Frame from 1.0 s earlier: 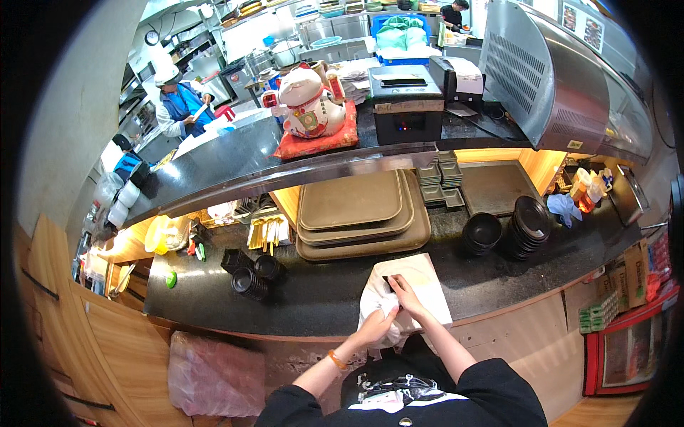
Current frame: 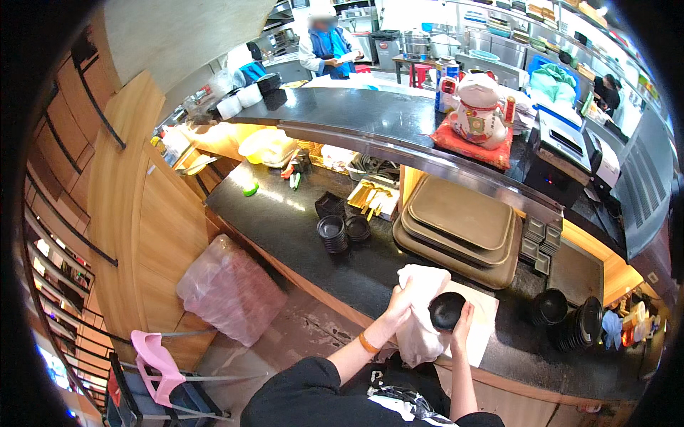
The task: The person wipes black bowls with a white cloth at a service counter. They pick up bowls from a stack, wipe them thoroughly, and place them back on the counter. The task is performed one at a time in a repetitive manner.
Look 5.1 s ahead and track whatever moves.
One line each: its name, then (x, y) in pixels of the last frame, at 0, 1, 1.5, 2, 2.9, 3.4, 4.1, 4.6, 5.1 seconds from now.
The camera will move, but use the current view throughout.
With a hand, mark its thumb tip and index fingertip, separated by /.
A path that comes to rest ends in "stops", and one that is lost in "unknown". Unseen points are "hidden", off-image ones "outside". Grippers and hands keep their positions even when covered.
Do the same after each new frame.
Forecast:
white cloth: (420, 312) (433, 324) (421, 309) (431, 313) (426, 315) (416, 311) (416, 306) (424, 313) (412, 315)
black bowl: (447, 311) (502, 311) (528, 309) (553, 307) stops
left hand: (414, 279)/(424, 282) (455, 321)/(447, 319) (366, 281)/(384, 282) (381, 288)/(389, 287) (385, 306)/(388, 299) (371, 282)/(364, 287) (386, 286)/(387, 289) (384, 285)/(382, 291) (387, 284)/(380, 289)
right hand: (468, 304)/(465, 302) (469, 307)/(468, 304) (539, 318)/(542, 313) (561, 313)/(570, 308) (453, 317)/(456, 298) (457, 315)/(460, 295) (456, 309)/(459, 291) (375, 243)/(376, 244) (325, 242)/(337, 205)

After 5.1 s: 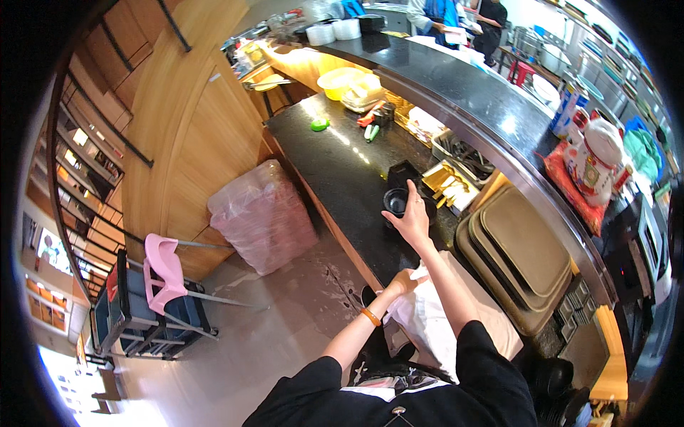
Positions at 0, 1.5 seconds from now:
white cloth: (436, 317) (450, 333)
small black sauce dish: (397, 200) (479, 329)
left hand: (427, 277)/(417, 277) (474, 337)/(464, 333)
right hand: (386, 213)/(413, 180) (460, 329)/(485, 314)

